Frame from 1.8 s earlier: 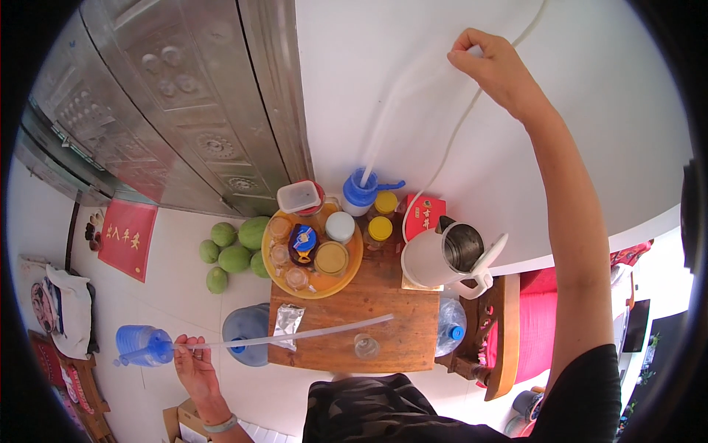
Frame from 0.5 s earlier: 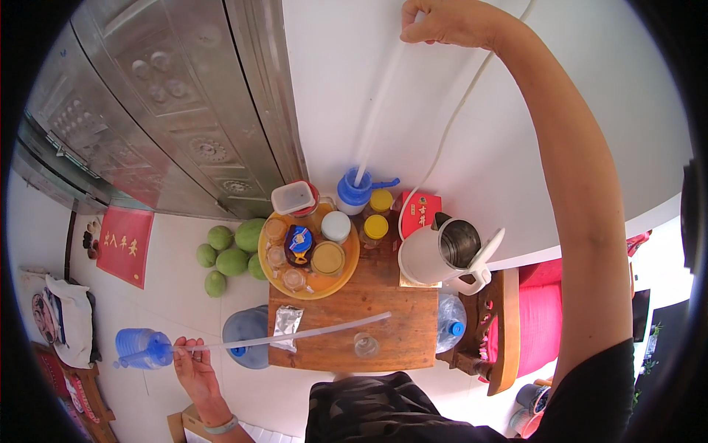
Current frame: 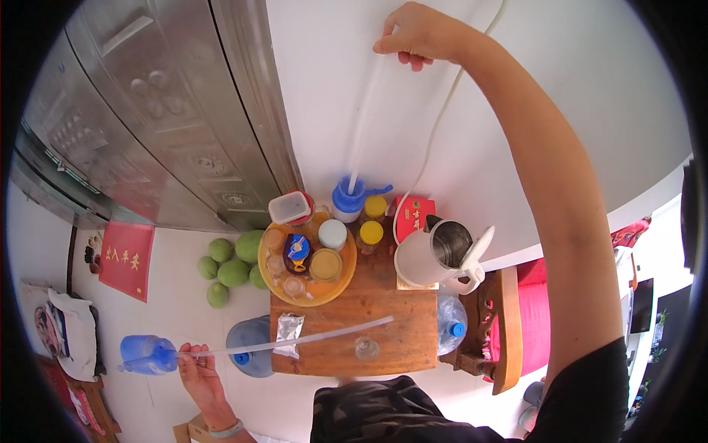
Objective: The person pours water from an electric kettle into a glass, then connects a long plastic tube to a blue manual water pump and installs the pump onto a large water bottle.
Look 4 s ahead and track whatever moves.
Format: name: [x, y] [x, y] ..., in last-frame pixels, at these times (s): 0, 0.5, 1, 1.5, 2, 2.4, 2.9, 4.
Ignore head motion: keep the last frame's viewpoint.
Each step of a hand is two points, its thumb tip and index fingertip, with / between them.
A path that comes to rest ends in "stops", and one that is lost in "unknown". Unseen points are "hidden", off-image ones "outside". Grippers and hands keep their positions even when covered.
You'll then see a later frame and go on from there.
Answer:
blue manual water pump with long tube: [149, 354] [148, 352] [143, 342] [273, 290] [347, 294] [306, 305] [212, 328] [166, 373]
short translucent white tube: [378, 64] [394, 66] [394, 66] hidden hidden hidden hidden [390, 63]
left hand: [182, 356]/[184, 345] [183, 353]/[186, 342] [189, 347]/[191, 334] [328, 310]/[335, 287] [361, 308]/[371, 289] [341, 320]/[349, 305] [244, 333]/[250, 318] [180, 367]/[181, 354]
right hand: [385, 50]/[404, 56] [386, 71]/[392, 76] [495, 234]/[484, 221] [489, 401]/[484, 397] [468, 423]/[462, 419] [457, 418]/[454, 415] [447, 397]/[443, 392] [368, 102]/[375, 98]

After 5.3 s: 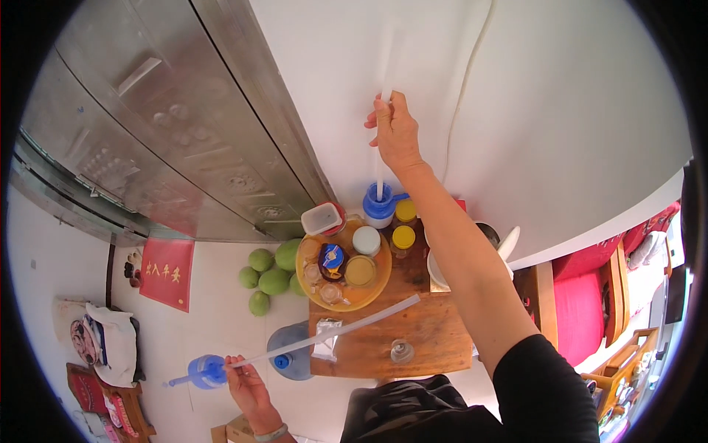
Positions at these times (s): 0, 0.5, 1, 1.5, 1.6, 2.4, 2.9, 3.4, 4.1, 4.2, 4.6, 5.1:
blue manual water pump with long tube: [208, 371] [197, 367] [203, 354] [192, 359] [193, 361] [188, 370] [260, 372] [403, 349] [462, 343] [462, 342] [462, 339] [456, 336]
short translucent white tube: [389, 72] [474, 168] [498, 256] [506, 265] [507, 265] [519, 256] [591, 283] [648, 357] [622, 332] [622, 330] [622, 332] [606, 339]
left hand: [224, 368]/[226, 357] [209, 363]/[210, 350] [217, 351]/[219, 338] [213, 355]/[212, 340] [213, 356]/[211, 341] [212, 363]/[210, 348] [269, 353]/[273, 339] [403, 329]/[411, 323] [463, 328]/[467, 330] [481, 339]/[483, 340] [558, 339]/[562, 328] [558, 343]/[562, 333]
right hand: [377, 103]/[374, 107] [437, 200]/[424, 193] [474, 280]/[460, 266] [475, 289]/[465, 273] [475, 288]/[466, 272] [489, 277]/[479, 260] [558, 302]/[552, 284] [623, 365]/[622, 344] [588, 339]/[587, 324] [588, 338]/[586, 324] [589, 337]/[587, 323] [568, 342]/[569, 332]

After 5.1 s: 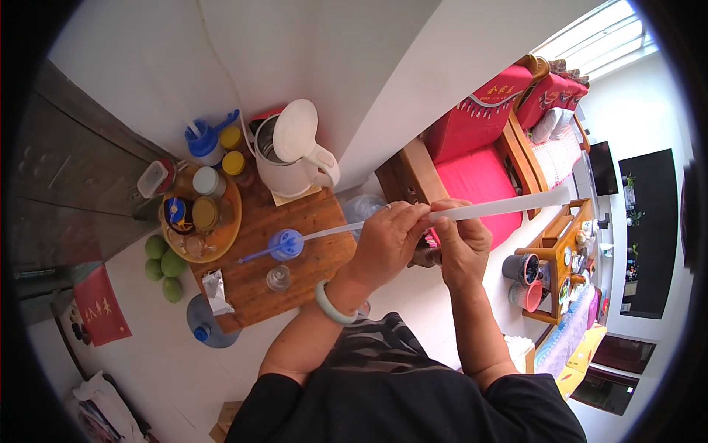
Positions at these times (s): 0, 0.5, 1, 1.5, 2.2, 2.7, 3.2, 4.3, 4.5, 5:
blue manual water pump with long tube: [285, 245] [287, 246] [280, 248] [274, 247] [288, 244] [284, 245] [304, 244] [271, 262] [276, 255] [279, 234]
short translucent white tube: [500, 206] [503, 203] [515, 201] [511, 211] [487, 192] [491, 192] [465, 195] [447, 199] [442, 199] [420, 200]
left hand: [429, 222]/[429, 209] [426, 223]/[429, 206] [436, 222]/[439, 202] [438, 228]/[442, 207] [414, 217]/[416, 197] [417, 218]/[415, 192] [392, 213]/[398, 198] [386, 228]/[388, 190] [340, 237]/[334, 216] [304, 227]/[321, 231]
right hand: [442, 218]/[439, 206] [443, 218]/[439, 206] [464, 214]/[463, 195] [453, 221]/[454, 201] [435, 223]/[432, 196] [444, 220]/[441, 192] [422, 220]/[418, 200] [399, 217]/[401, 206] [395, 216]/[398, 206] [381, 218]/[383, 209]

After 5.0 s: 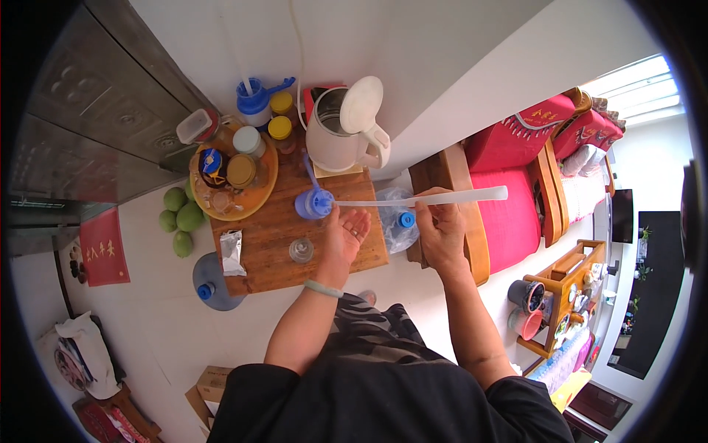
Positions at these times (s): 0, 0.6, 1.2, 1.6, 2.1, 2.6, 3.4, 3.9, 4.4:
blue manual water pump with long tube: [314, 204] [315, 212] [250, 213] [143, 260] [132, 351] [140, 354] [144, 347] [129, 344] [92, 326]
short translucent white tube: [460, 197] [447, 209] [499, 208] [553, 187] outside outside outside outside outside
left hand: [337, 204]/[353, 211] [340, 205]/[345, 205] [278, 207]/[285, 204] [165, 252]/[170, 242] [135, 333]/[136, 324] [145, 336]/[145, 328] [150, 328]/[150, 320] [141, 320]/[143, 311] [140, 284]/[143, 275]
right hand: [420, 207]/[424, 199] [408, 216]/[412, 206] [460, 208]/[460, 196] [522, 180]/[521, 161] outside outside outside outside outside

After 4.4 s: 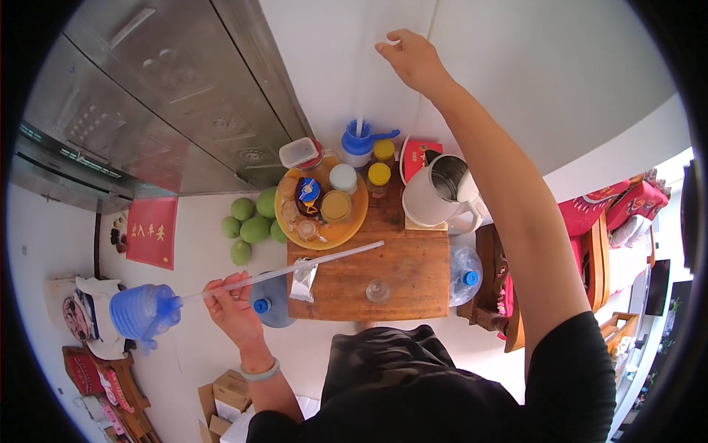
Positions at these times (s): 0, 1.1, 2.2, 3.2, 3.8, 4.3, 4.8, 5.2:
blue manual water pump with long tube: [146, 311] [546, 270] [554, 253] [491, 283] [464, 275] [479, 277] stops
left hand: [215, 288]/[219, 280] [523, 285]/[527, 281] [519, 272]/[525, 265] [477, 288]/[484, 278] [463, 280]/[467, 264] [471, 282]/[476, 263] [433, 295]/[437, 275] [444, 209]/[458, 170]
right hand: [381, 47]/[395, 40] [556, 346]/[591, 296] [556, 301]/[571, 279] [510, 311]/[521, 291] [461, 292]/[463, 280] [486, 298]/[493, 289] [434, 226]/[430, 225] [433, 224]/[432, 223]

